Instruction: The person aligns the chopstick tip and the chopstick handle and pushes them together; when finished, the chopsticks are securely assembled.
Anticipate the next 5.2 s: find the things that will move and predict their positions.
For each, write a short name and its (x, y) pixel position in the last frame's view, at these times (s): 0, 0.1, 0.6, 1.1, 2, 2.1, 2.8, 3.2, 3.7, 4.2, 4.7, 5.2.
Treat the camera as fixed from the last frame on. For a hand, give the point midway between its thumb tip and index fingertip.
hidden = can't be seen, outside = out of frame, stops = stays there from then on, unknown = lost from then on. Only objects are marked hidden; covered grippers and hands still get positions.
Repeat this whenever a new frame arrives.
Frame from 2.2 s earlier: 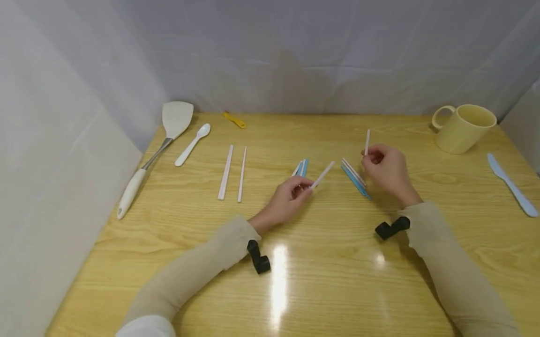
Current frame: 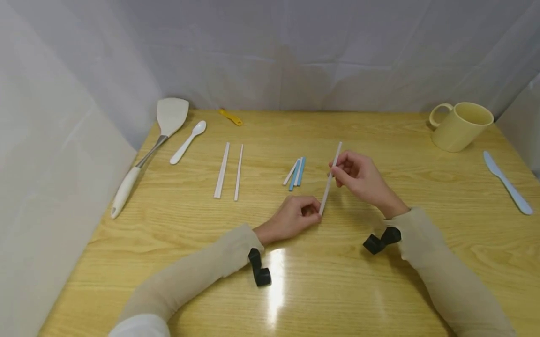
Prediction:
pale pink chopstick handle: (324, 199) (324, 200) (325, 211) (324, 217) (298, 201) (290, 198) (266, 183) (267, 183) (257, 183) (245, 185) (241, 186) (241, 186)
pale pink chopstick tip: (335, 162) (336, 162) (330, 168) (325, 175) (301, 162) (290, 157) (265, 156) (264, 155) (259, 155) (248, 157) stops
left hand: (312, 214) (312, 215) (316, 208) (319, 207) (294, 193) (286, 189) (260, 177) (262, 182) (254, 181) (243, 185) (239, 186) (237, 185)
right hand: (324, 169) (324, 170) (319, 174) (316, 179) (336, 164) (338, 163) (344, 162) (347, 162) (349, 167) (347, 171) stops

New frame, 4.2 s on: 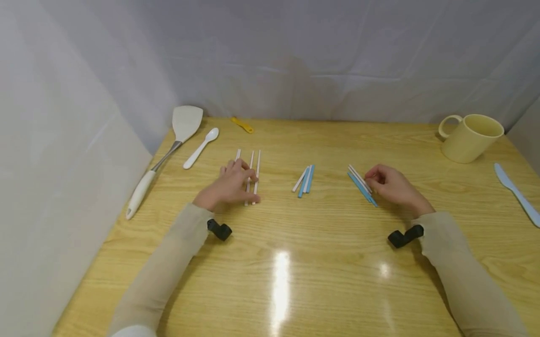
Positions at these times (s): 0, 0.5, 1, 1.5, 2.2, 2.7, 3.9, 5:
pale pink chopstick handle: (300, 179) (300, 179) (300, 179) (300, 179) (301, 177) (300, 176) (318, 170) (335, 202)
pale pink chopstick tip: (361, 178) (361, 178) (361, 178) (361, 178) (362, 173) (362, 173) (362, 159) (350, 162)
left hand: (253, 190) (249, 191) (247, 190) (255, 181) (286, 186) (283, 185) (303, 187) (324, 217)
right hand: (356, 179) (355, 180) (354, 181) (354, 180) (357, 178) (357, 177) (351, 165) (338, 166)

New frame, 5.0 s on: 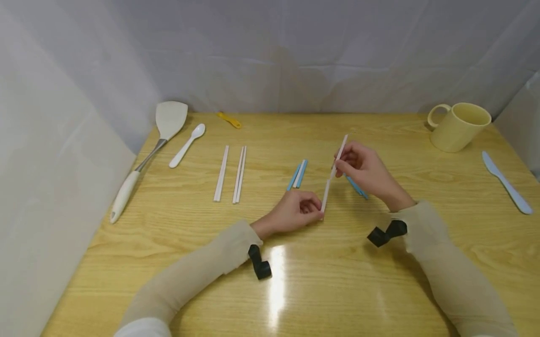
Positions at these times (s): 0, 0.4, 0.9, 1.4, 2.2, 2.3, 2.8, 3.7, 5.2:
pale pink chopstick handle: (325, 198) (326, 198) (325, 199) (327, 204) (322, 212) (319, 210) (292, 194) (269, 189) (255, 192)
pale pink chopstick tip: (339, 156) (336, 159) (335, 161) (331, 163) (323, 171) (320, 167) (297, 154) (273, 160) (257, 161)
left hand: (314, 212) (314, 213) (314, 214) (317, 216) (317, 203) (314, 200) (289, 184) (265, 183) (252, 180)
right hand: (327, 161) (325, 163) (324, 168) (320, 171) (315, 174) (319, 169) (341, 168) stops

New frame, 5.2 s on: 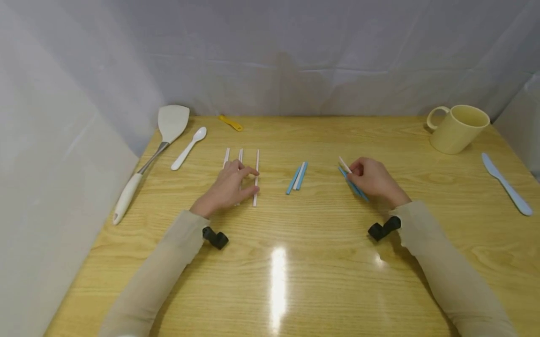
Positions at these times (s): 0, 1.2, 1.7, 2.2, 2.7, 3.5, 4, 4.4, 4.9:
pale pink chopstick handle: (299, 176) (297, 184) (295, 187) (299, 188) (312, 184) (314, 189) (317, 192) (317, 197) (320, 198)
pale pink chopstick tip: (347, 168) (346, 161) (345, 160) (346, 160) (349, 158) (349, 152) (346, 150) (339, 156) (332, 162)
left hand: (253, 182) (287, 194) (283, 201) (283, 201) (293, 198) (299, 205) (305, 205) (306, 212) (308, 214)
right hand: (339, 173) (336, 165) (335, 165) (336, 165) (337, 162) (334, 158) (333, 156) (326, 161) (320, 168)

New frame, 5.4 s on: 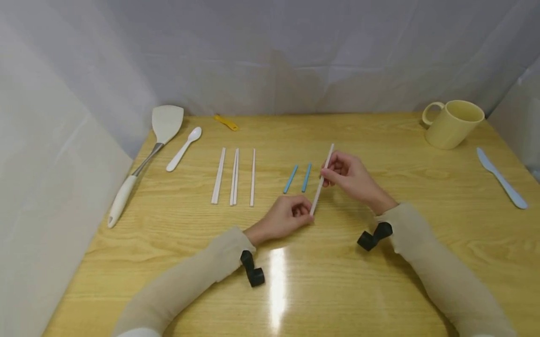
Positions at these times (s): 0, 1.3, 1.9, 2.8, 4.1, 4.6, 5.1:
pale pink chopstick handle: (316, 198) (312, 211) (279, 187) (268, 189) (256, 188) stops
pale pink chopstick tip: (327, 163) (316, 170) (279, 151) (267, 162) (258, 161) stops
blue chopstick tip: (351, 180) (351, 180) (351, 180) (351, 180) (351, 180) (348, 169) (343, 162)
left hand: (305, 215) (309, 205) (276, 182) (263, 189) (253, 189) (262, 180) (284, 179)
right hand: (315, 171) (310, 175) (330, 159) (336, 176) (340, 179) (342, 170) (338, 166)

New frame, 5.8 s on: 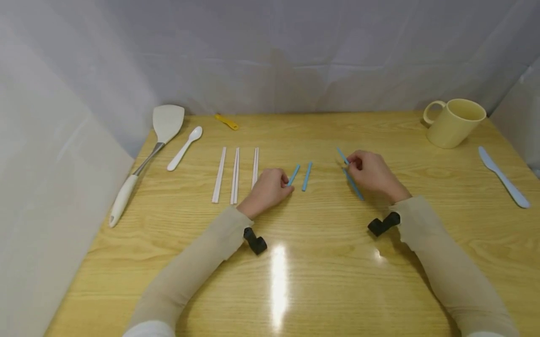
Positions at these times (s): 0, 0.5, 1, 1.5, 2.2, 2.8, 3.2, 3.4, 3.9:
blue chopstick handle: (293, 177) (296, 176) (313, 174) (317, 194) (323, 201) (323, 203) (322, 204) (323, 204) (324, 212)
blue chopstick tip: (345, 159) (345, 158) (341, 158) (341, 152) (333, 161) (331, 164) (333, 165) (334, 166) (329, 172)
left hand: (283, 186) (285, 184) (302, 188) (311, 204) (314, 212) (314, 212) (313, 212) (313, 213) (319, 205)
right hand: (339, 164) (337, 163) (332, 163) (329, 156) (323, 165) (320, 169) (322, 172) (321, 172) (319, 176)

